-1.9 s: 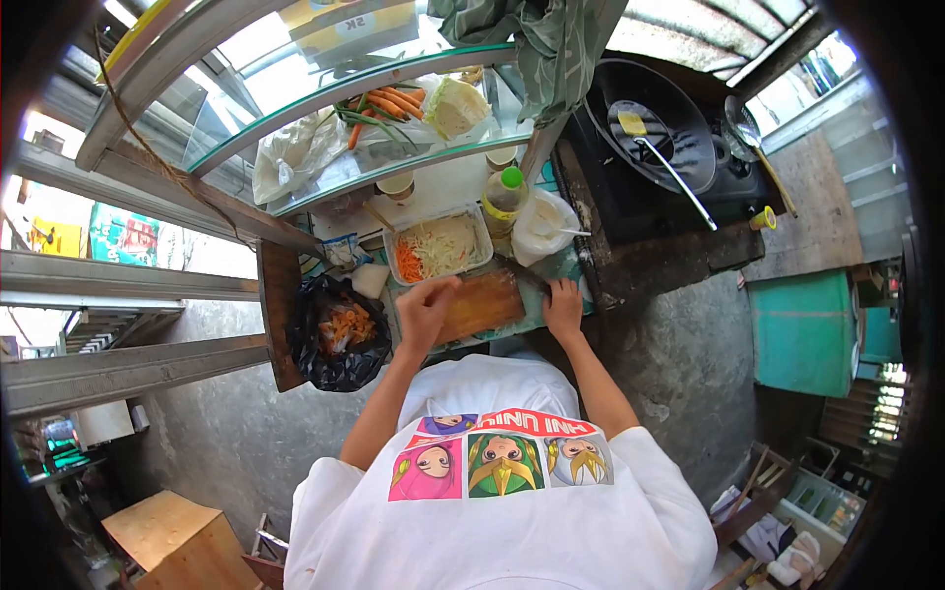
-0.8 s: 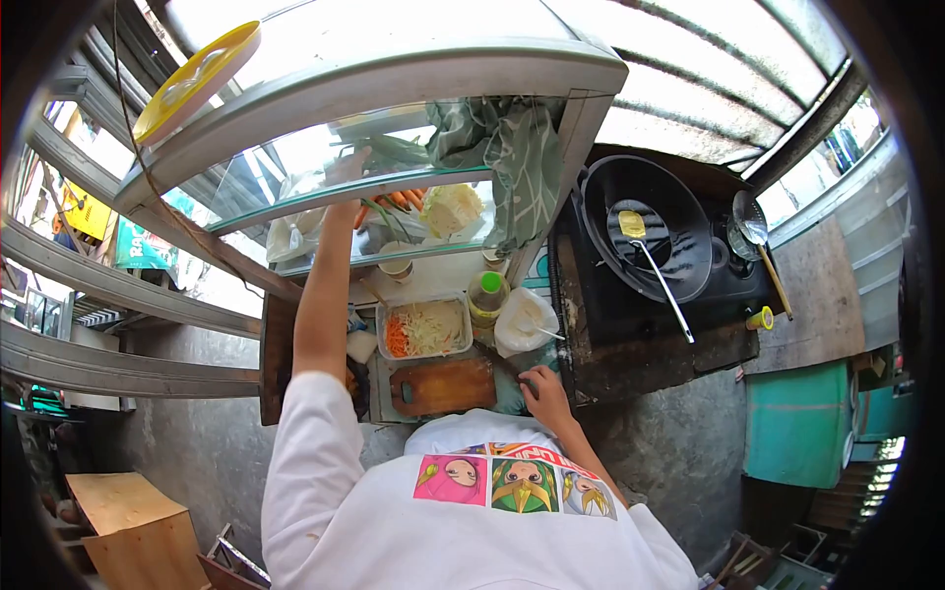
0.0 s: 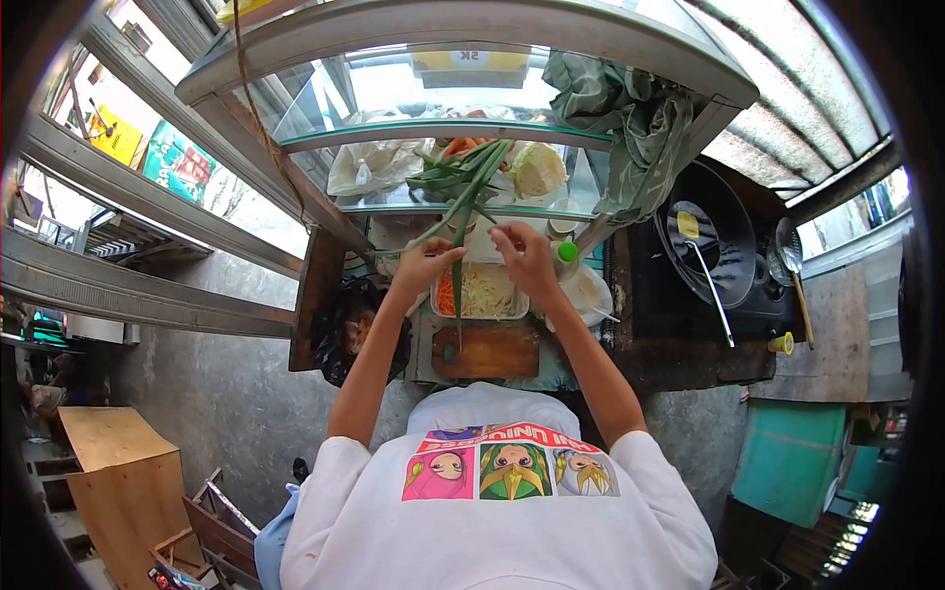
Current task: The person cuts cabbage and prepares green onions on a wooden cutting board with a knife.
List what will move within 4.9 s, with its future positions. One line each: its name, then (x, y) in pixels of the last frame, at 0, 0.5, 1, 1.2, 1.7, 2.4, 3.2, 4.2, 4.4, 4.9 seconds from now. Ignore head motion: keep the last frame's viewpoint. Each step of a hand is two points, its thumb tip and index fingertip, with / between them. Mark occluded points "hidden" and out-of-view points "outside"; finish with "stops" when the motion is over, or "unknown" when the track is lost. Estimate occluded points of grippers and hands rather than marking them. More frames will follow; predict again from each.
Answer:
bunch of green onions: (464, 192) (459, 175) (472, 170) (470, 177) (476, 167) (458, 164) (455, 167) (463, 179) (468, 178) (470, 199)
left hand: (464, 251)/(454, 252) (430, 205)/(438, 209) (438, 118)/(427, 122) (424, 140)/(408, 180) (457, 181)/(458, 169) (418, 174)/(422, 165) (412, 176)/(413, 167) (430, 187)/(416, 172) (445, 181)/(430, 151) (405, 191)/(409, 181)
right hand: (498, 230)/(494, 230) (486, 164)/(481, 180) (494, 176)/(484, 181) (490, 191)/(483, 201) (481, 187)/(479, 196) (475, 157)/(468, 172) (487, 163)/(478, 174) (478, 165)/(473, 162) (477, 170)/(471, 167) (495, 225)/(487, 217)

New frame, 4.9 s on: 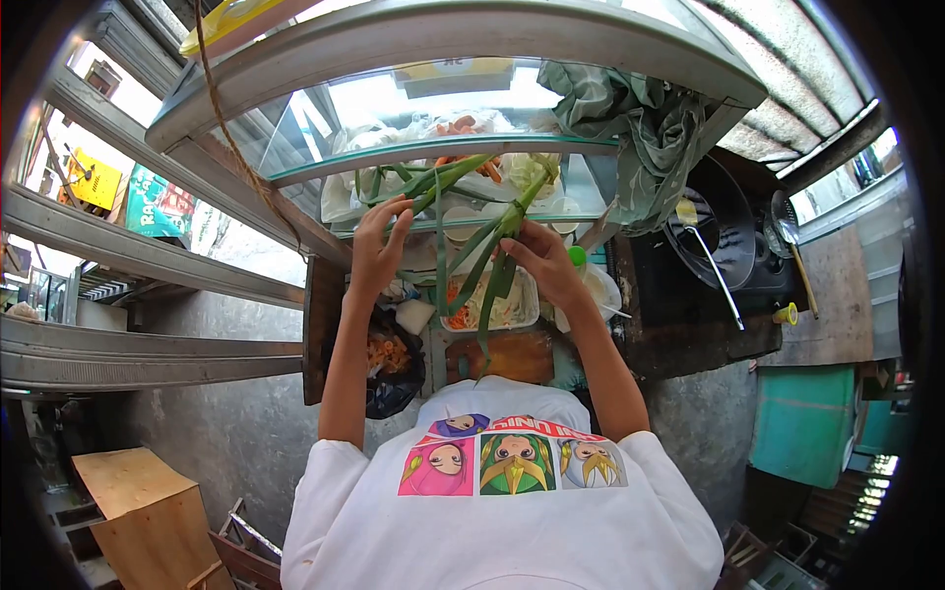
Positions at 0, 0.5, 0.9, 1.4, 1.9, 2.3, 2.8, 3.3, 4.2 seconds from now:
bunch of green onions: (472, 214) (476, 210) (440, 205) (451, 210) (453, 217) (450, 213) (433, 215) stops
left hand: (407, 215)/(408, 203) (444, 190)/(426, 164) (388, 178)/(397, 183) (402, 202)/(402, 191) (437, 194)/(420, 181) (452, 187)/(429, 184) (421, 187)/(425, 191) (418, 174)/(423, 182) (420, 177)/(427, 185)
right hand: (506, 243)/(496, 235) (515, 221)/(505, 217) (470, 157)/(467, 147) (461, 144)/(469, 127) (445, 194)/(452, 184) (464, 162)/(460, 139) (424, 183)/(437, 193) (434, 162)/(440, 146) (423, 157)/(426, 160)

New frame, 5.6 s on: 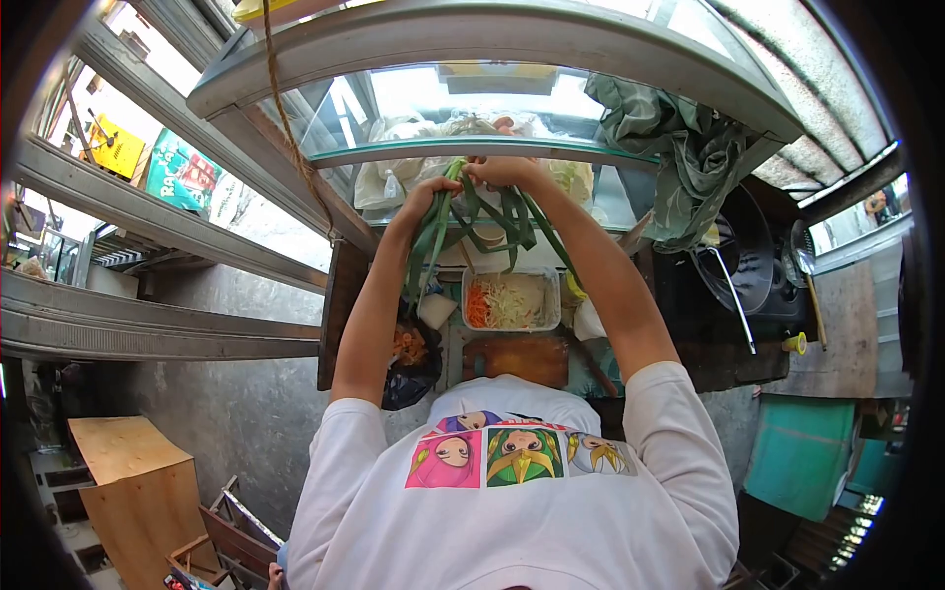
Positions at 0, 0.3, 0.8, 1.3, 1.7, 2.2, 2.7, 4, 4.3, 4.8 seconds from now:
bunch of green onions: (467, 209) (467, 209) (468, 211) (478, 207) (482, 201) (489, 196) (495, 198) (499, 198) (495, 201) (501, 186)
long green onion stalk: hidden hidden hidden hidden (575, 282) (544, 368) (529, 377) stops
left hand: (453, 182)/(461, 188) (452, 185)/(463, 189) (449, 187)/(460, 194) (444, 178)/(452, 188) (444, 173)/(451, 188) (440, 166)/(451, 186) (459, 176)/(468, 195) (476, 178)/(471, 192) (475, 182)/(468, 192) (470, 150)/(455, 126)
right hand: (466, 164)/(470, 169) (470, 162)/(469, 155) (478, 153)/(480, 146) (506, 123)/(494, 129) (569, 234)/(551, 244) (522, 353)/(520, 341) (551, 242)/(551, 229) (536, 156)/(531, 150) (519, 185)/(523, 177) (510, 172)/(521, 162)

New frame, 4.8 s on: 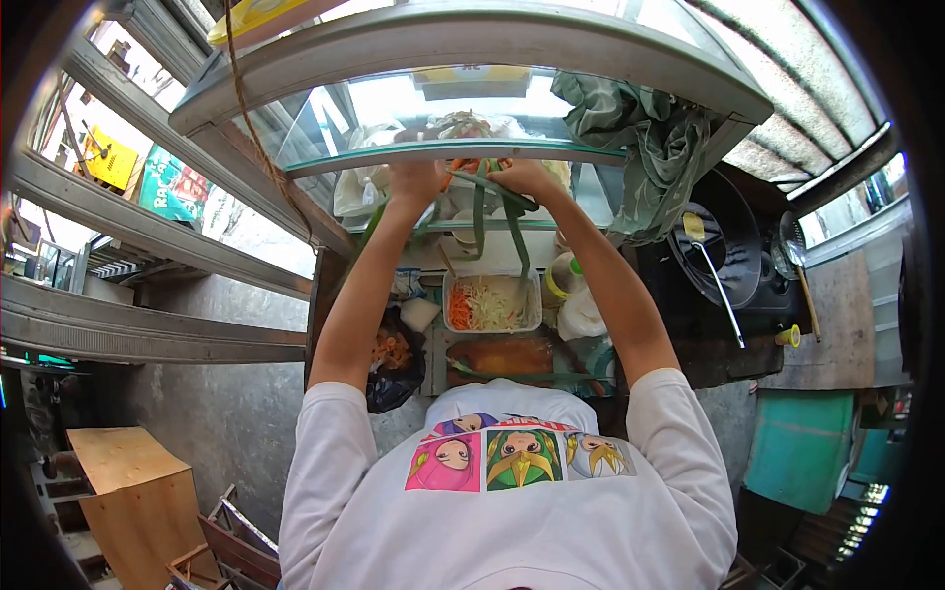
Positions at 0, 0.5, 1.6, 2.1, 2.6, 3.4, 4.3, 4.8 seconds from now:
bunch of green onions: (475, 189) (478, 196) (483, 221) (492, 228) (578, 246) (563, 213) (575, 193) (574, 197)
thin green onion stalk: hidden hidden (397, 198) (379, 237) (402, 261) (492, 290) hidden hidden
left hand: (444, 154)/(428, 132) (476, 171)/(466, 167) (399, 181)/(408, 188) (375, 228)/(383, 237) (402, 248)/(408, 256) (494, 248)/(503, 286) (579, 157)/(583, 152) (541, 164)/(535, 156)
right hand: (483, 175)/(495, 164) (485, 171)/(488, 141) (445, 195)/(469, 156) (458, 190)/(472, 166) (571, 145)/(582, 130) (577, 138)/(598, 118) (583, 145)/(599, 131) (610, 168)/(620, 152)

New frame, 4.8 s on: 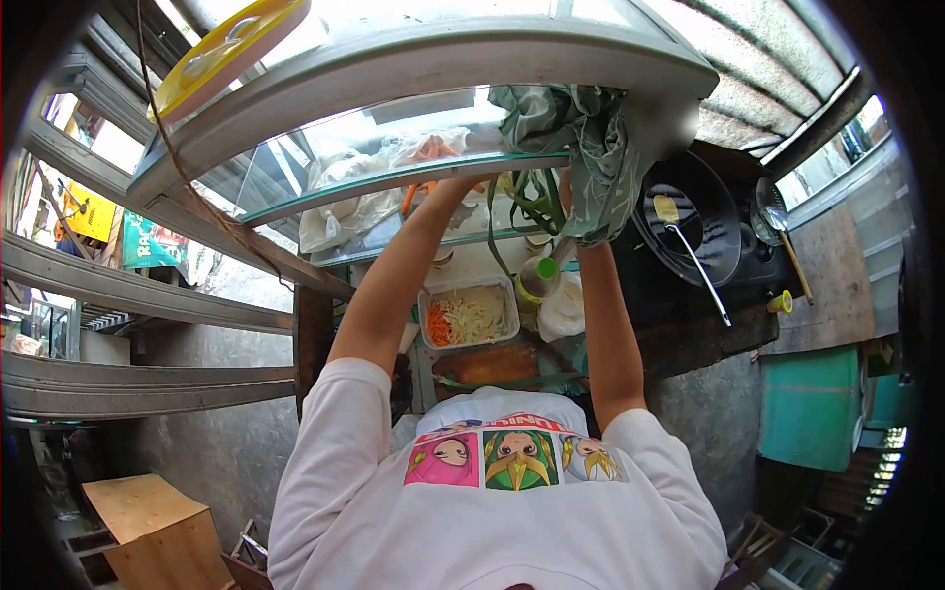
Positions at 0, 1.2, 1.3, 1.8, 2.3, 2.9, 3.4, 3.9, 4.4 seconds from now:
thin green onion stalk: hidden (494, 368) (498, 365) (503, 360) (497, 360) (478, 378) (410, 408) (490, 353) (486, 373)
dark kitchen knife: (552, 354) (552, 354) (557, 348) (610, 374) (538, 375) (538, 359) (421, 358) (558, 322) (544, 379)
left hand: (500, 170)/(494, 163) (500, 371)/(497, 366) (504, 366)/(501, 360) (514, 361)/(508, 358) (511, 358)/(507, 358) (484, 363)/(477, 361) (392, 396)/(395, 397) (453, 350)/(462, 344) (444, 379)/(446, 379)
right hand: (564, 166)/(572, 148) (565, 368)/(569, 357) (570, 366)/(575, 355) (604, 384)/(612, 385) (546, 387)/(559, 398) (535, 359)/(537, 349) (430, 378)/(432, 364) (553, 336)/(555, 348) (552, 392)/(562, 407)

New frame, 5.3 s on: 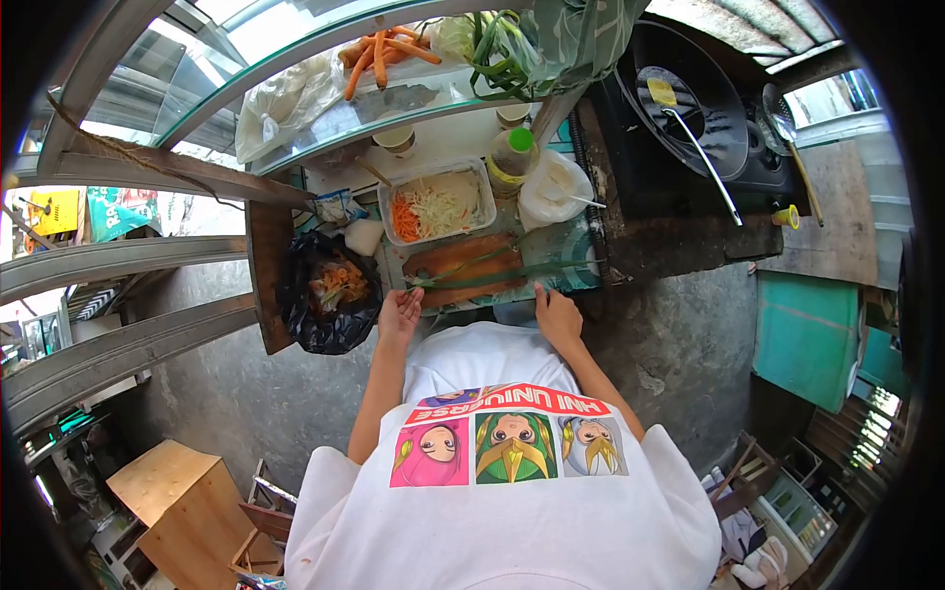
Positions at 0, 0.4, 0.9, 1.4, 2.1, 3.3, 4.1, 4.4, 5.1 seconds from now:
long green onion stalk: (484, 280) (484, 280) (484, 280) (485, 281) (480, 285) (517, 286) (478, 274) (475, 270) (464, 264)
dark kitchen knife: (530, 276) (526, 276) (523, 280) (554, 272) (555, 283) (579, 256) (516, 231) (517, 239) (488, 248)
left hand: (399, 290)/(404, 293) (398, 291)/(402, 294) (385, 298)/(391, 306) (400, 270)/(408, 275) (431, 324)/(422, 316) (489, 309)/(482, 298) (450, 304)/(447, 299) (424, 300)/(427, 298) (313, 282)/(306, 277)
right hand: (539, 285)/(546, 303) (532, 290)/(544, 307) (530, 290)/(543, 309) (570, 291)/(566, 311) (563, 300)/(570, 316) (582, 281)/(584, 300) (521, 242)/(525, 238) (523, 250)/(528, 240) (490, 275)/(504, 275)

